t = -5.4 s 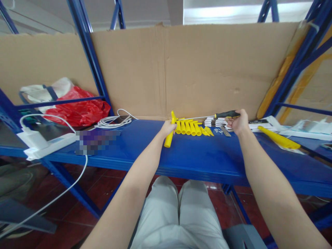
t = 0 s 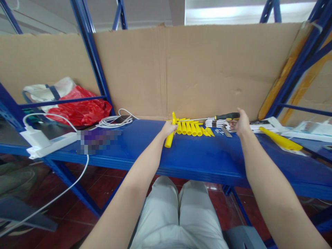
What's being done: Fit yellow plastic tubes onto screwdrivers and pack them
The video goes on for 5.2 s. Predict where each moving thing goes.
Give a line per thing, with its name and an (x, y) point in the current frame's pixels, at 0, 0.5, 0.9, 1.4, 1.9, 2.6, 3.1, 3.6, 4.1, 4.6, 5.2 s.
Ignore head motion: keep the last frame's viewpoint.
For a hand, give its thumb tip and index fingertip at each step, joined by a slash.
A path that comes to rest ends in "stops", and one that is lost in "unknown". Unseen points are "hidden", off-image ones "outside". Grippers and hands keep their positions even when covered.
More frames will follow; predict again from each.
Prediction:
black and yellow screwdriver: (219, 118) (219, 117) (220, 117) (222, 119) (215, 120) (202, 129) (187, 136) (191, 136) stops
yellow T-shaped plastic tube handle: (172, 130) (172, 130) (172, 130) (173, 130) (173, 130) (174, 130) (179, 133) (183, 134) stops
left hand: (175, 129)/(178, 127) (176, 130)/(178, 127) (176, 130)/(178, 127) (177, 130)/(179, 128) (178, 130)/(179, 127) (178, 129)/(179, 127) (184, 132)/(188, 130) (188, 135)/(190, 133) stops
right hand: (236, 108)/(235, 113) (234, 108)/(236, 112) (233, 112)/(237, 112) (237, 113)/(242, 113) (228, 112)/(230, 112) (209, 128)/(210, 124) (196, 139)/(194, 136) (194, 128)/(193, 129) (197, 128)/(196, 128) (197, 127)/(196, 128) (209, 125)/(207, 126)

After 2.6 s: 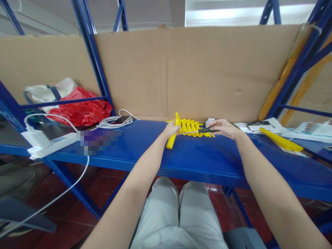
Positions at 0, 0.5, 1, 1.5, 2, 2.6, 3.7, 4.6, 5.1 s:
black and yellow screwdriver: (202, 130) (188, 136) (192, 136) stops
yellow T-shaped plastic tube handle: (174, 131) (179, 134) (183, 134) (183, 135) (183, 135) (183, 134) (190, 133) (197, 129) (200, 127)
left hand: (178, 130)/(180, 127) (184, 133)/(188, 131) (188, 135)/(191, 134) (190, 136)/(191, 135) (190, 136)/(191, 134) (188, 135)/(189, 134) (195, 134)/(196, 133) unknown
right hand: (209, 129)/(211, 124) (196, 139)/(194, 137) (194, 129)/(193, 129) (198, 128)/(196, 128) (197, 128)/(197, 129) (210, 125)/(208, 126) (227, 127)/(226, 126) (231, 123)/(229, 122) (217, 134)/(215, 134)

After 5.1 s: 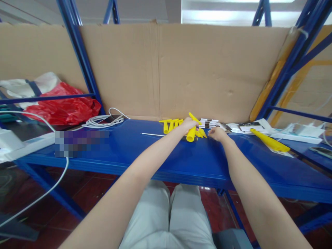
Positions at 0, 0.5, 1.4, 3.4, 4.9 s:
black and yellow screwdriver: (183, 138) (183, 138) (176, 138) (213, 117) hidden
yellow T-shaped plastic tube handle: (192, 128) (167, 130) (169, 133) stops
left hand: (199, 127)/(199, 123) (172, 125)/(171, 120) (173, 131)/(171, 120) stops
right hand: (210, 135)/(208, 135) (212, 134)/(209, 135) (192, 137)/(197, 140) (234, 113)/(235, 114) unknown

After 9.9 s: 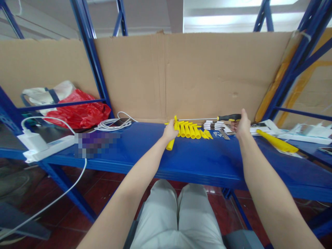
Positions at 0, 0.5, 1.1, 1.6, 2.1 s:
right hand: (241, 108)/(239, 117) (241, 113)/(238, 115) (242, 115)/(237, 117) (240, 117)/(237, 117) (242, 110)/(239, 115)

